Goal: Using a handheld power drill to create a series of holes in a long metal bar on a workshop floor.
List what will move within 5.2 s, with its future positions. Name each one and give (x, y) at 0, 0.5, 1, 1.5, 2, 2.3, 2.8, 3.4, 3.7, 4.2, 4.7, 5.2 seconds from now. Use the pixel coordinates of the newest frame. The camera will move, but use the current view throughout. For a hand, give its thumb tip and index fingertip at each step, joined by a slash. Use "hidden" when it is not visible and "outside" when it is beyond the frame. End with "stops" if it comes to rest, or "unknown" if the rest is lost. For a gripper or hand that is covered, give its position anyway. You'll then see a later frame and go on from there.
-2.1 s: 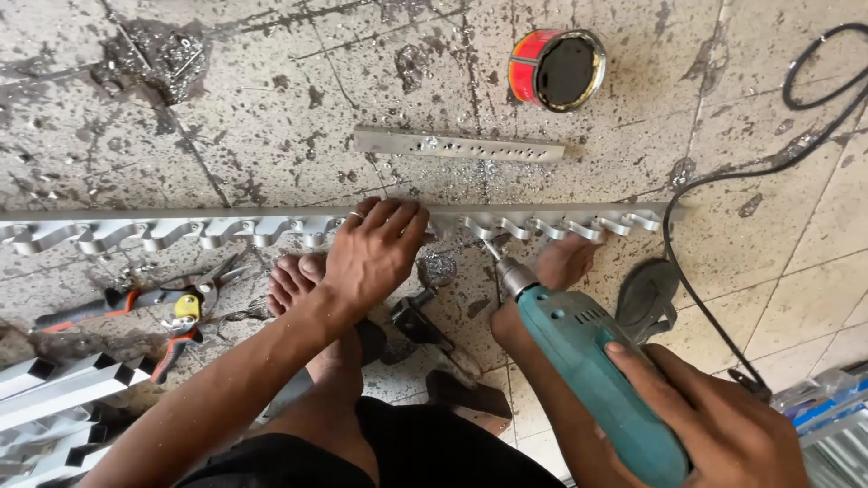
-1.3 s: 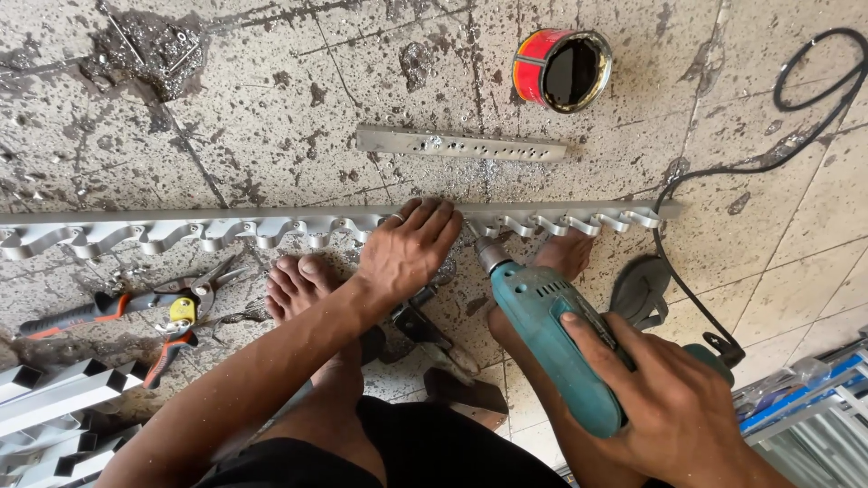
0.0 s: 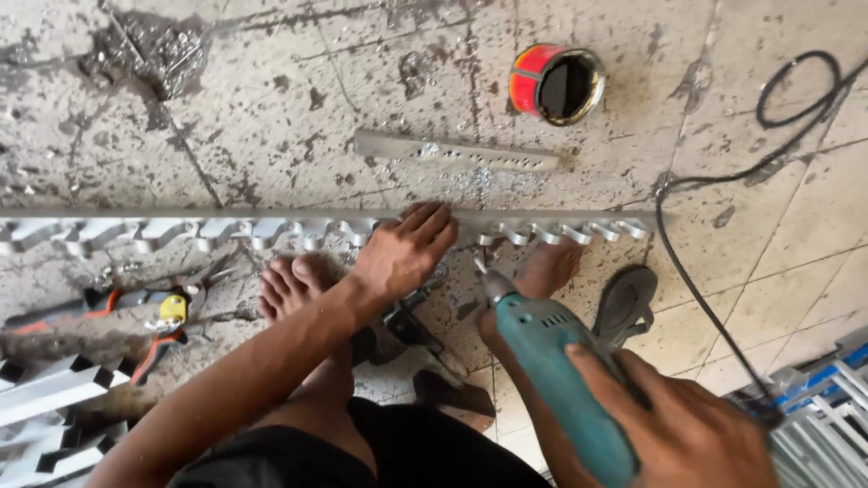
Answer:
teal corded power drill: (563, 373) (652, 333) (601, 318) (560, 246) (581, 240) (599, 248) (581, 245) (583, 236) (583, 236) (585, 239) (586, 242) (574, 254)
short metal bar with drilled holes: (458, 153) (458, 153) (430, 161) (424, 163) (426, 164) (426, 163) (423, 164) (421, 166) stops
left hand: (438, 239)/(456, 219) (387, 162)/(375, 87) (352, 143)/(371, 126) (346, 136)/(373, 129) (339, 141)/(378, 135) (335, 139)/(378, 135) (343, 137)/(378, 135) (334, 137)/(379, 136) stops
right hand: (585, 430)/(572, 345) (641, 389)/(690, 310) (602, 371)/(633, 298) (568, 306)/(591, 224) (597, 291)/(610, 212) (613, 301)/(631, 219) (590, 299)/(609, 216) (606, 269)/(607, 207) (606, 271)/(607, 210) (610, 267)/(604, 214) (610, 276)/(606, 214) (585, 305)/(605, 230)

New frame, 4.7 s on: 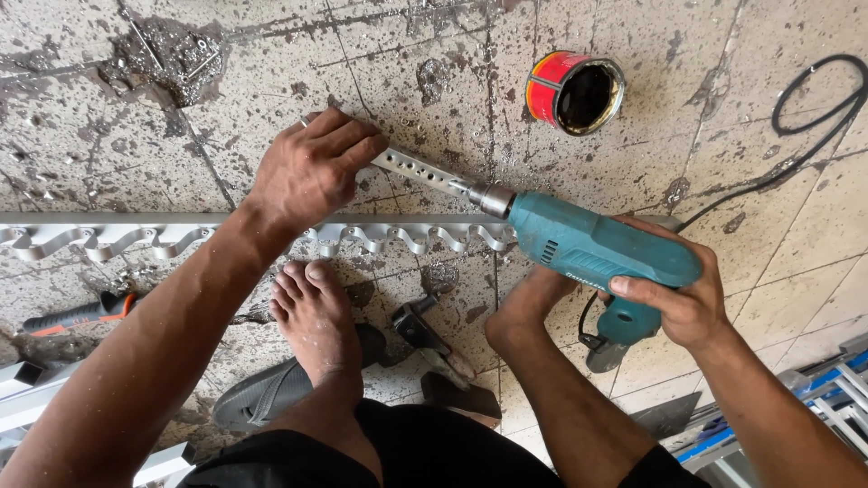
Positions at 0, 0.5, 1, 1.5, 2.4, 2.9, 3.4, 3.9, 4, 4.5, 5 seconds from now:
teal corded power drill: (594, 251) (582, 264) (588, 268) (593, 263) (573, 267) (562, 248) (587, 242) (606, 214) (607, 211) (600, 215) (599, 217)
short metal bar with drilled holes: (427, 174) (427, 177) (425, 178) (424, 179) (422, 166) (433, 170) (436, 166) (438, 167) (439, 168) (438, 167) (454, 167)
left hand: (345, 143)/(388, 144) (344, 144)/(386, 143) (342, 143)/(386, 144) (343, 140)/(385, 143) (366, 139)/(352, 146) (426, 187)/(409, 145) (431, 167)/(409, 157) (414, 158)/(412, 156) (422, 168)/(415, 153) (442, 196)/(418, 141) (464, 150)/(448, 51)
right hand: (618, 286)/(614, 224) (592, 315)/(614, 241) (599, 319)/(622, 242) (613, 312)/(628, 239) (591, 301)/(600, 256) (573, 291)/(583, 230) (598, 283)/(620, 220) (631, 243)/(631, 184) (636, 229)/(629, 178) (628, 224)/(610, 199) (626, 228)/(610, 209)

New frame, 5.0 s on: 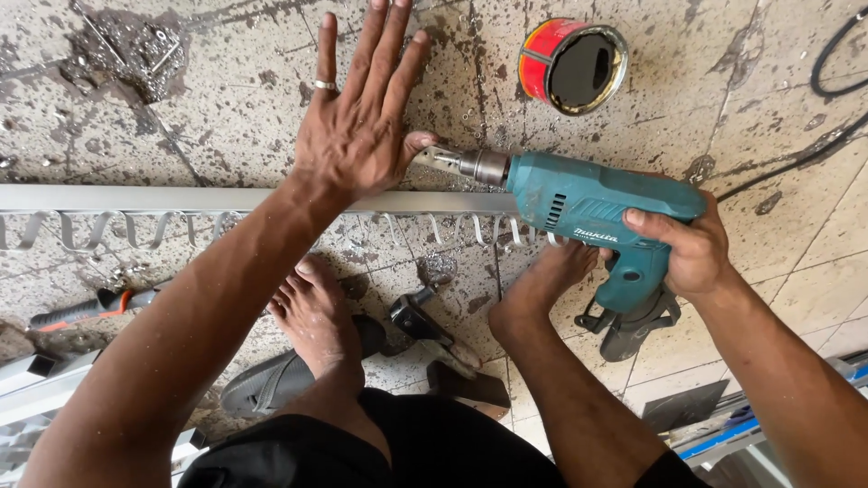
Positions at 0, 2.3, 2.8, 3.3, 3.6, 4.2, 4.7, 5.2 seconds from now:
teal corded power drill: (599, 207) hidden (591, 316) (590, 251) (572, 225) (591, 221) stops
short metal bar with drilled holes: (437, 157) (423, 148) (423, 158) stops
long aluminium bar with wavy strip: (364, 207) (370, 225) stops
left hand: (440, 141)/(423, 28) (367, 270)/(354, 222) (343, 142)/(357, 127) (336, 143)/(356, 143) (332, 144)/(359, 141) (341, 144)/(364, 140) (339, 145)/(359, 143) (340, 152)/(362, 137)

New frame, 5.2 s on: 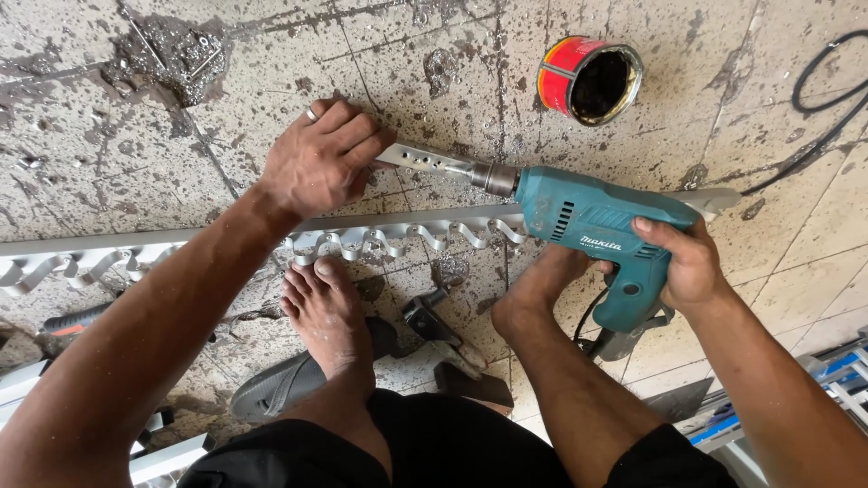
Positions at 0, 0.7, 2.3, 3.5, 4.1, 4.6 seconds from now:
teal corded power drill: (602, 224) (597, 227) (643, 237) (610, 233) (682, 299) (697, 350)
short metal bar with drilled holes: (442, 163) (442, 163) (443, 154) (444, 159) (447, 156) (181, 8)
left hand: (362, 158)/(385, 144) (362, 156)/(384, 142) (363, 149)/(366, 152) (354, 154)/(384, 137) (377, 151)/(379, 137) outside/(81, 62)
right hand: (636, 222)/(612, 209) (625, 255)/(624, 203) (685, 261)/(685, 223) (642, 263)/(643, 212) (720, 338)/(730, 276) (736, 397)/(744, 338)

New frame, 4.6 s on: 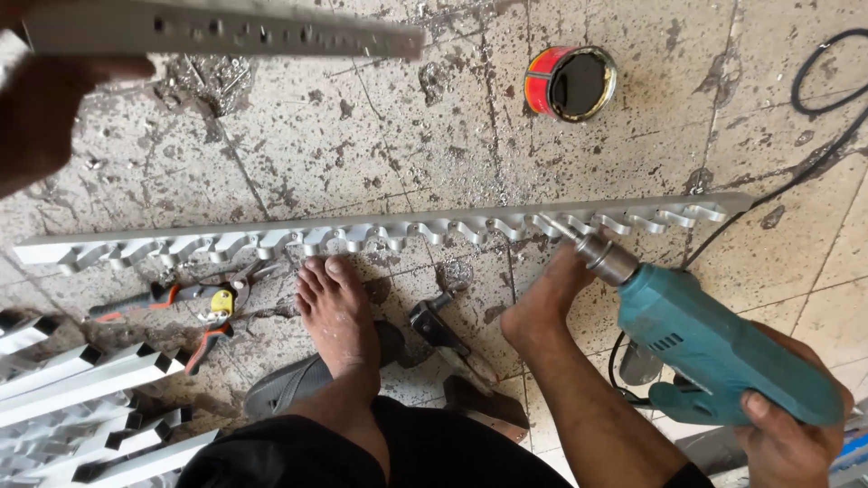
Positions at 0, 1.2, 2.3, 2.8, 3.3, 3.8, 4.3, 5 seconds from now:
teal corded power drill: (712, 346) (707, 334) (675, 384) (618, 360) (620, 320) (616, 311) (596, 313) (591, 318)
short metal bar with drilled holes: (231, 30) hidden (446, 141) stops
long aluminium bar with wavy strip: (391, 228) (391, 228) (410, 222) (417, 219) stops
left hand: (52, 140)/(152, 73) (341, 296)/(333, 260) (393, 236)/(412, 223) (463, 236)/(463, 206) (475, 234)/(502, 203) (489, 223)/(505, 202) (494, 219)/(505, 204) (487, 226)/(511, 209)
right hand: (755, 392)/(763, 333) (752, 382)/(763, 322) (671, 428)/(707, 350) (636, 404)/(642, 339) (630, 361)/(645, 307) (619, 349)/(640, 297) (643, 369)/(604, 304) (591, 355)/(574, 292)

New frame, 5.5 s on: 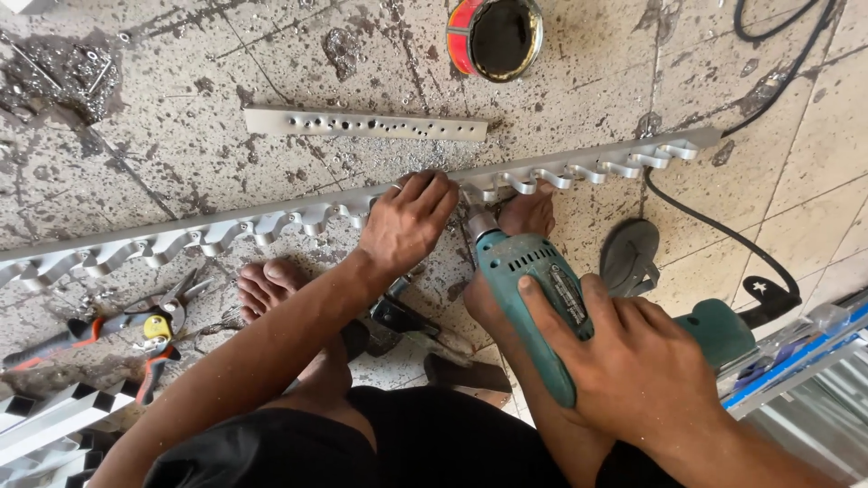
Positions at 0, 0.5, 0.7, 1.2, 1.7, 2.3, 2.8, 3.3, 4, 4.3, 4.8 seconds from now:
teal corded power drill: (542, 301) (537, 295) (561, 304) (574, 310) (561, 298) (559, 301) (525, 330) (512, 311) (498, 311) (488, 317) (485, 303)
long aluminium bar with wavy strip: (355, 205) (358, 203) (358, 203) (359, 203) (357, 203) (358, 205) (342, 206) (330, 207) stops
left hand: (434, 208)/(454, 185) (440, 204)/(458, 183) (445, 199)/(456, 186) (433, 218)/(454, 179) (426, 218)/(454, 183) (429, 211)/(454, 182) (394, 212)/(418, 183) (401, 206)/(418, 187) stops
right hand: (550, 331)/(523, 280) (542, 333)/(531, 269) (570, 347)/(571, 276) (587, 353)/(585, 281) (567, 341)/(570, 271) (571, 345)/(567, 273) (558, 366)/(532, 305) (553, 361)/(521, 287) (491, 414)/(486, 294) (477, 380)/(466, 300) (475, 358)/(473, 279)

